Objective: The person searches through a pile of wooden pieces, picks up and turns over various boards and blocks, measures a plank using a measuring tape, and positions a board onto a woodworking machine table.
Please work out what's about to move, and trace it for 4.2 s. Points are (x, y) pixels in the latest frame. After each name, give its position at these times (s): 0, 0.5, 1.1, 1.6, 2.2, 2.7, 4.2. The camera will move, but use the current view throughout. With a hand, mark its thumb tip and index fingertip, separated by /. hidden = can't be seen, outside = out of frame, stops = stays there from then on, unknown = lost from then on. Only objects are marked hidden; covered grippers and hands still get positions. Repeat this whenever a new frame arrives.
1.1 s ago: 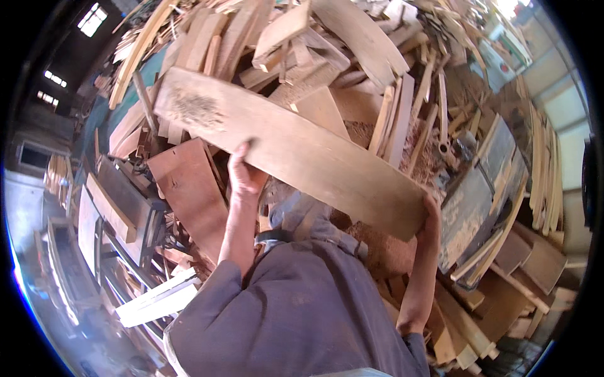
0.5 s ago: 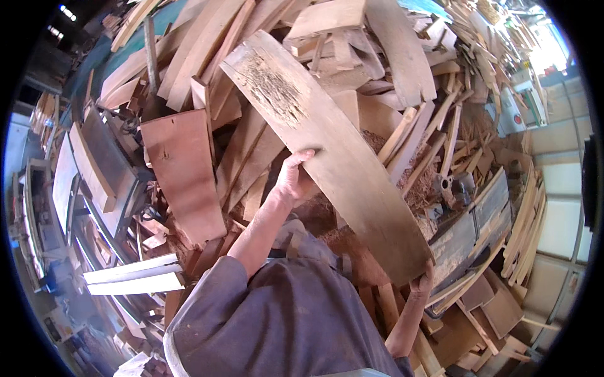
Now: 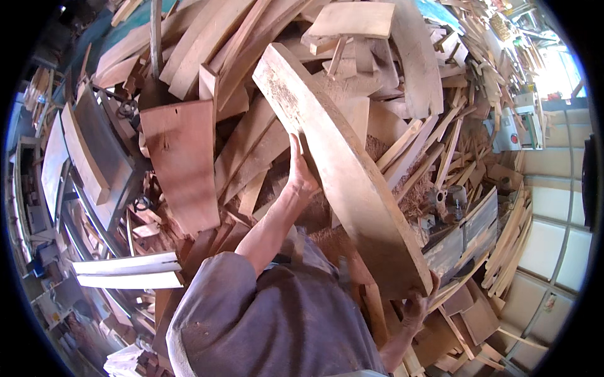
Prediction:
long wooden board with rough patch: (344, 172) (330, 213) (344, 246) (386, 297) (373, 295) (394, 277) (437, 256)
left hand: (291, 131)/(324, 130) (290, 174)/(318, 172) (337, 185)/(349, 185) (400, 263)/(407, 269) (387, 283)/(376, 288) (414, 284)/(423, 271) (453, 253)/(460, 239)
right hand: (415, 289)/(430, 268) (387, 311)/(413, 296) (374, 337)/(384, 334) (350, 363)/(368, 368) (304, 353)/(307, 345) (329, 320)/(332, 311) (387, 280)/(403, 282)

